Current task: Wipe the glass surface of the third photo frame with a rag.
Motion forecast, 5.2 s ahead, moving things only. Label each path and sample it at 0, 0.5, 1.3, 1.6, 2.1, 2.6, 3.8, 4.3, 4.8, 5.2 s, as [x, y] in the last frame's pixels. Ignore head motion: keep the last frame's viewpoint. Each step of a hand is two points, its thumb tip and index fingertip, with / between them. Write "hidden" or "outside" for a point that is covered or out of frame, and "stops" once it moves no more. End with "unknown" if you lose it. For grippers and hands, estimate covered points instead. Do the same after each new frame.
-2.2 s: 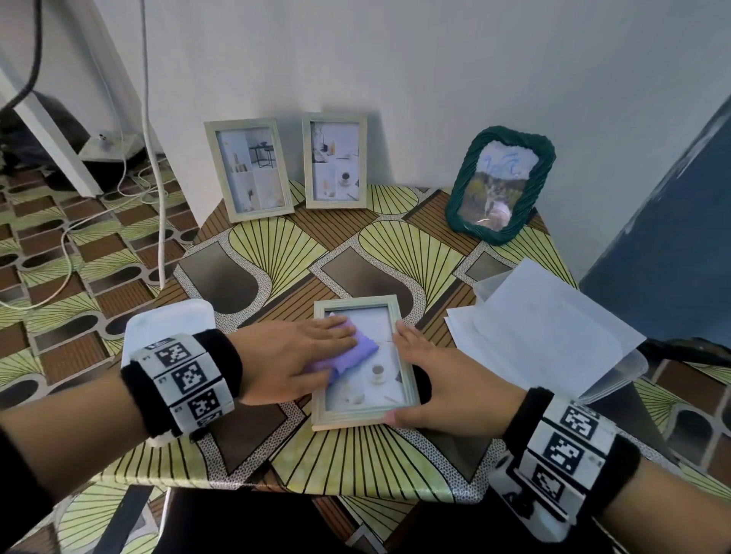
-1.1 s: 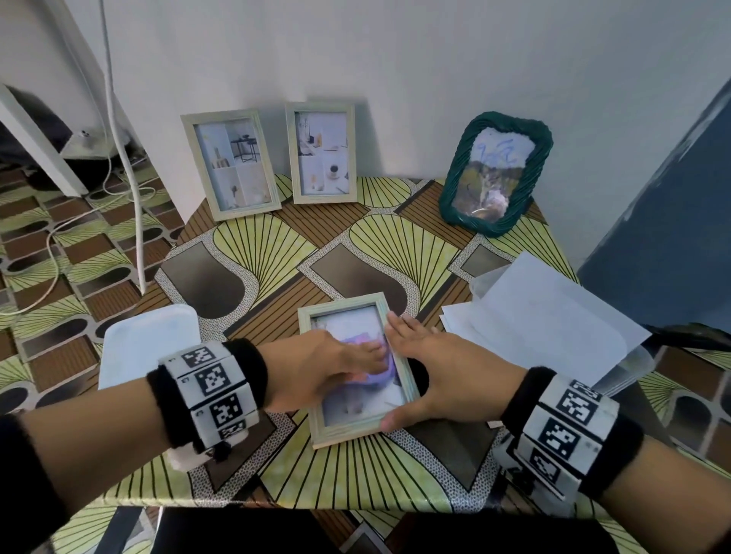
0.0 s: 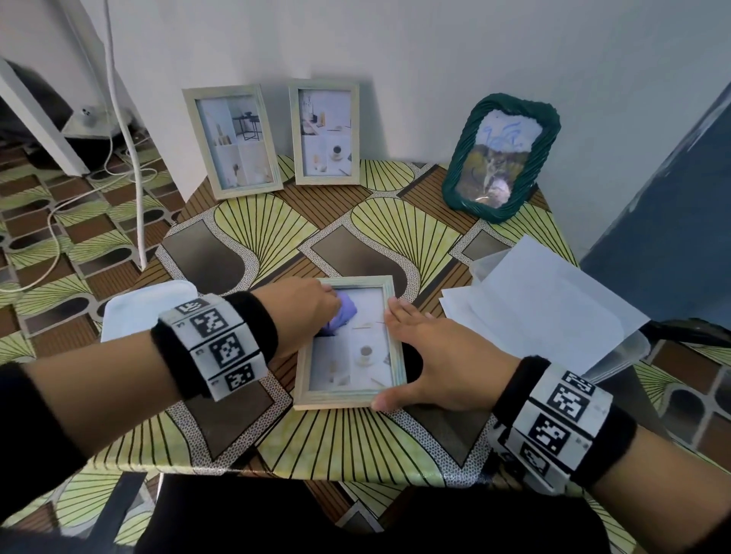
light wooden photo frame: [348, 342] [350, 341] [349, 345] [345, 346] [349, 344] [349, 318] [384, 196] [414, 65] [418, 97] [411, 135]
purple rag: [339, 311] [355, 298] [172, 288] [150, 333] [28, 376] [28, 376] [28, 376] hidden hidden hidden
left hand: [315, 310]/[335, 309] [340, 323]/[378, 298] [173, 301]/[220, 288] [186, 346]/[178, 308] [269, 326]/[267, 313] [293, 327]/[312, 308] [323, 211]/[331, 155] [372, 42]/outside [388, 86]/[383, 61] [375, 140]/[376, 107]
right hand: [369, 404]/[381, 299] [367, 405]/[378, 300] [349, 360]/[365, 310] [347, 334]/[349, 319] [375, 332]/[384, 300] [381, 334]/[396, 285] [437, 192]/[415, 182] [457, 67]/[453, 55] [452, 89]/[444, 101] [436, 134]/[440, 108]

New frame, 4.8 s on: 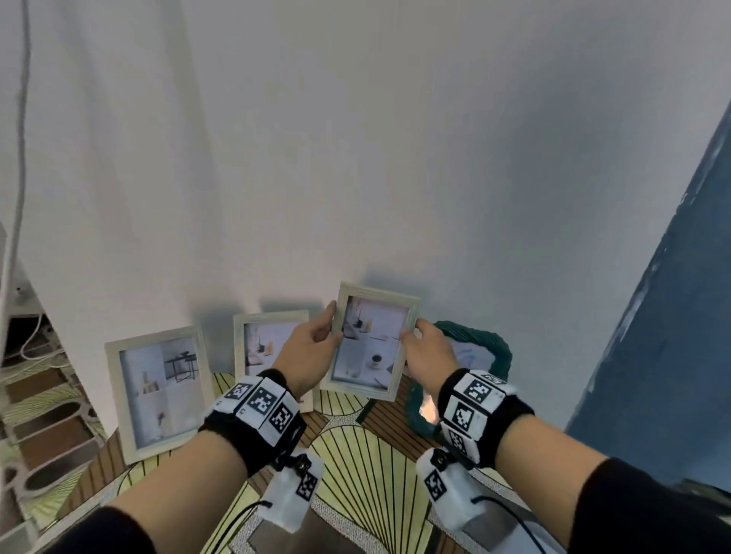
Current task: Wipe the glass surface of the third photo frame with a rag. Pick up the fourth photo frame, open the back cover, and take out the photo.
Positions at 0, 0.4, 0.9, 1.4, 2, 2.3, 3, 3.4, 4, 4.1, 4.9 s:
light wooden photo frame: [370, 342] [366, 363] [365, 368] [364, 370] [365, 379] stops
green woven-edge photo frame: [463, 366] [463, 366] [463, 366] [463, 366] [463, 366] [463, 366] [459, 383] [464, 376] [449, 294] [418, 326] outside
cat photo with white back: [466, 363] [466, 363] [466, 363] [466, 363] [466, 363] [466, 363] [458, 383] [463, 376] [446, 298] [416, 329] outside
left hand: [338, 332]/[332, 302] [328, 368]/[328, 330] [328, 381]/[324, 332] [331, 384]/[325, 337] [343, 347]/[348, 330] [402, 354]/[404, 335] [441, 390]/[431, 351] [425, 374]/[423, 351] [368, 337]/[372, 275] [327, 404]/[323, 316] outside
right hand: [403, 329]/[396, 335] [392, 361]/[392, 329] [382, 385]/[403, 334] [383, 377]/[403, 338] [447, 348]/[447, 326] [512, 348]/[509, 326] [495, 397]/[491, 362] [509, 397]/[497, 362] [527, 326]/[543, 257] [507, 362]/[525, 286] outside

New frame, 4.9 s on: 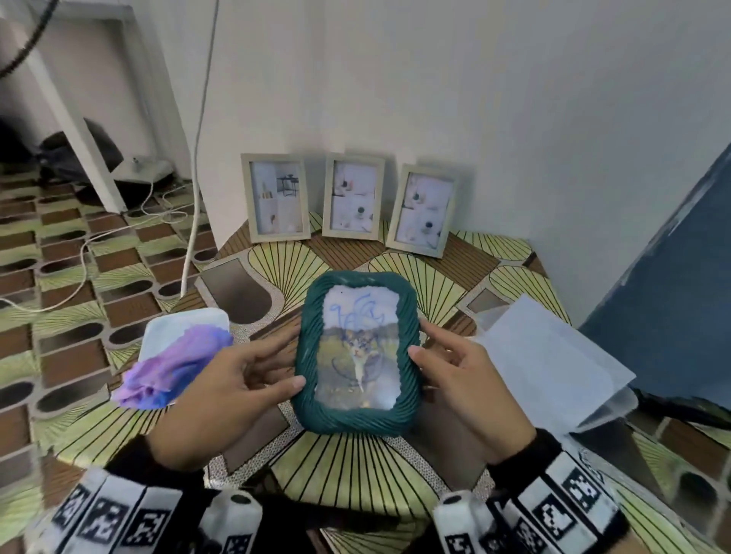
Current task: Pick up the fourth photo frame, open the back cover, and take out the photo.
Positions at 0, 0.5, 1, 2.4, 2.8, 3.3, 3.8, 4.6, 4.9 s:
green woven-edge photo frame: [358, 353] [364, 391] [409, 357] [362, 376] [361, 378] [360, 380] [361, 380] [359, 388] [360, 389]
cat photo with white back: [358, 348] [364, 386] [403, 351] hidden hidden hidden hidden hidden hidden
left hand: [300, 386]/[310, 326] [324, 403]/[330, 357] [381, 336]/[405, 340] [320, 432]/[345, 396] [305, 438]/[325, 425] [316, 442]/[317, 437] [317, 383]/[326, 368] [333, 329]/[331, 320] [334, 326]/[330, 321]
right hand: [410, 349]/[407, 322] [406, 383]/[402, 359] [448, 327]/[424, 321] [397, 400]/[382, 375] [413, 436]/[387, 418] [407, 428]/[385, 420] [399, 381]/[399, 381] [386, 326]/[386, 322] [385, 325]/[386, 321]

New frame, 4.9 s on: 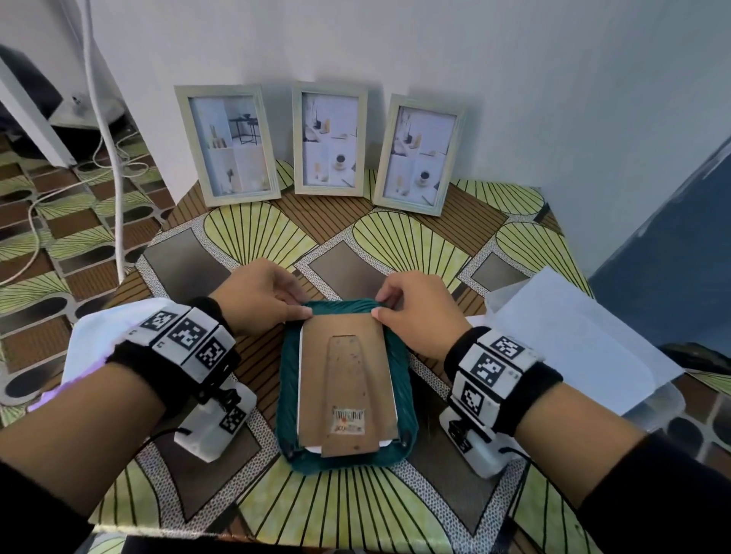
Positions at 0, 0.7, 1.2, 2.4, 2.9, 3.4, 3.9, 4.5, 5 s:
green woven-edge photo frame: [347, 386] [344, 382] [347, 383] [343, 384] [365, 388] [366, 385] [365, 386] [367, 391] [371, 399]
brown cardboard back cover: [347, 384] [347, 384] [346, 384] [217, 347] [233, 420] [231, 420] [229, 446] stops
cat photo with white back: hidden hidden hidden [345, 445] [345, 445] [345, 445] [367, 413] [370, 403] [368, 394]
left hand: [312, 312]/[307, 306] [314, 300]/[310, 305] [372, 409]/[378, 356] [197, 327]/[232, 282] [253, 396]/[242, 399] [274, 400]/[252, 388] [357, 348]/[342, 315] [345, 352]/[335, 319] [335, 321]/[338, 307]
right hand: [375, 308]/[376, 302] [374, 299]/[376, 302] [392, 386]/[378, 359] [374, 405]/[366, 348] [395, 406]/[384, 348] [397, 406]/[383, 348] [394, 412]/[386, 352] [395, 413]/[391, 345] [410, 375]/[400, 326]

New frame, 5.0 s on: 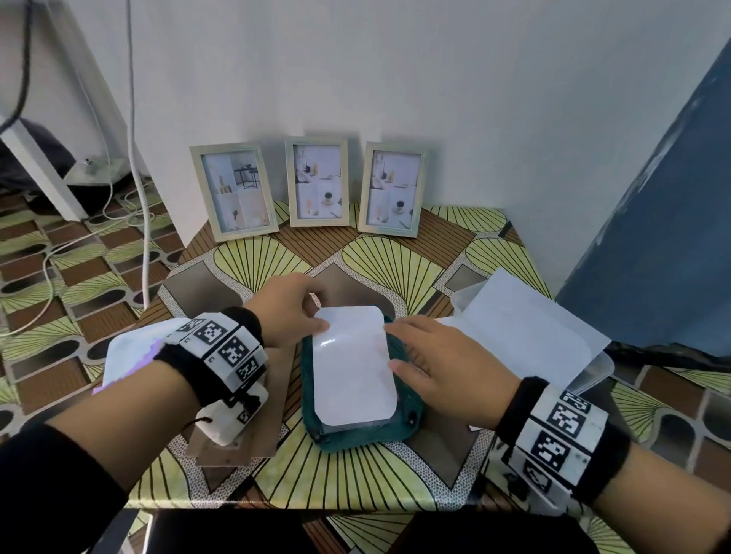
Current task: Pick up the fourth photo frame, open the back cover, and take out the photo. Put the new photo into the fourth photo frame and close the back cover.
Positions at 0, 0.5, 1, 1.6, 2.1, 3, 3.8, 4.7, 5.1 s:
cat photo with white back: [353, 366] [358, 349] [444, 346] [492, 378] [488, 390] [488, 390] [488, 390] [488, 390] hidden
new photo with white back: hidden hidden hidden hidden hidden [534, 339] [529, 337] [415, 329] [361, 381]
left hand: [328, 324]/[330, 312] [335, 296]/[346, 282] [406, 302]/[406, 285] [449, 337]/[440, 327] [477, 311]/[452, 267] [491, 335]/[482, 312] [489, 337]/[475, 318] [334, 353]/[327, 303] [332, 424]/[317, 349]
right hand: [389, 358]/[381, 322] [486, 376]/[482, 324] [521, 339]/[507, 321] [503, 361]/[490, 347] [516, 350]/[505, 332] [587, 330]/[580, 311] [560, 323]/[573, 328] [437, 350]/[443, 300] [379, 398]/[383, 362]

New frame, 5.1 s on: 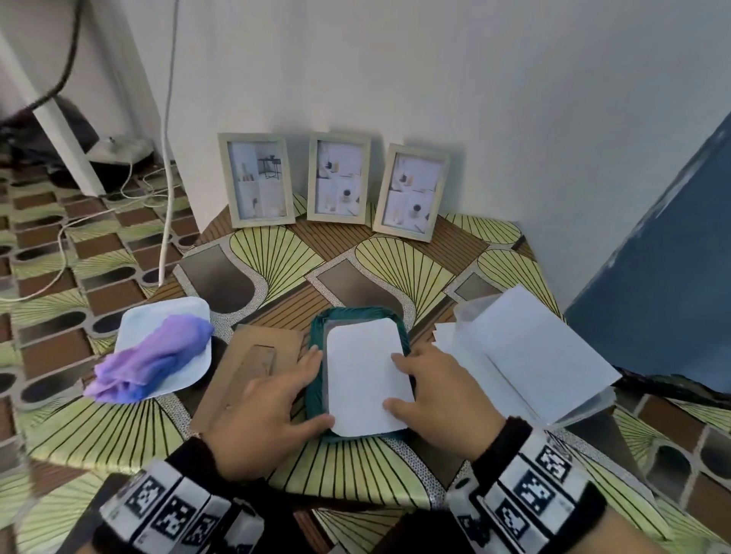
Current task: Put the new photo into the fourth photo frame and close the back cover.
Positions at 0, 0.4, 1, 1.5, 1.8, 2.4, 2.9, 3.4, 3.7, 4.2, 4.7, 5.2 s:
brown cardboard back cover: [249, 377] [249, 377] [249, 377] [257, 371] [241, 406] [205, 378] [330, 343] [356, 367] stops
new photo with white back: [367, 376] [356, 375] [358, 371] [360, 371] [358, 372] [354, 377] [361, 380] [398, 373] [398, 373] [398, 373] hidden hidden
left hand: [334, 415]/[325, 341] [327, 416]/[314, 342] [329, 415]/[315, 339] [296, 405]/[297, 342] [236, 521]/[269, 378] [207, 389]/[231, 357] [342, 363]/[355, 324] [381, 418]/[388, 351] [360, 422]/[352, 334] [340, 436]/[343, 370] [342, 435]/[344, 378] [328, 345]/[328, 327]
right hand: [383, 394]/[389, 360] [367, 391]/[391, 374] [359, 383]/[390, 375] [368, 392]/[380, 363] [369, 392]/[379, 360] [366, 396]/[379, 366] [366, 392]/[383, 371] [400, 360]/[396, 374] [409, 388]/[405, 378] [404, 409]/[397, 404] [390, 417]/[395, 403] [389, 349]/[394, 350]

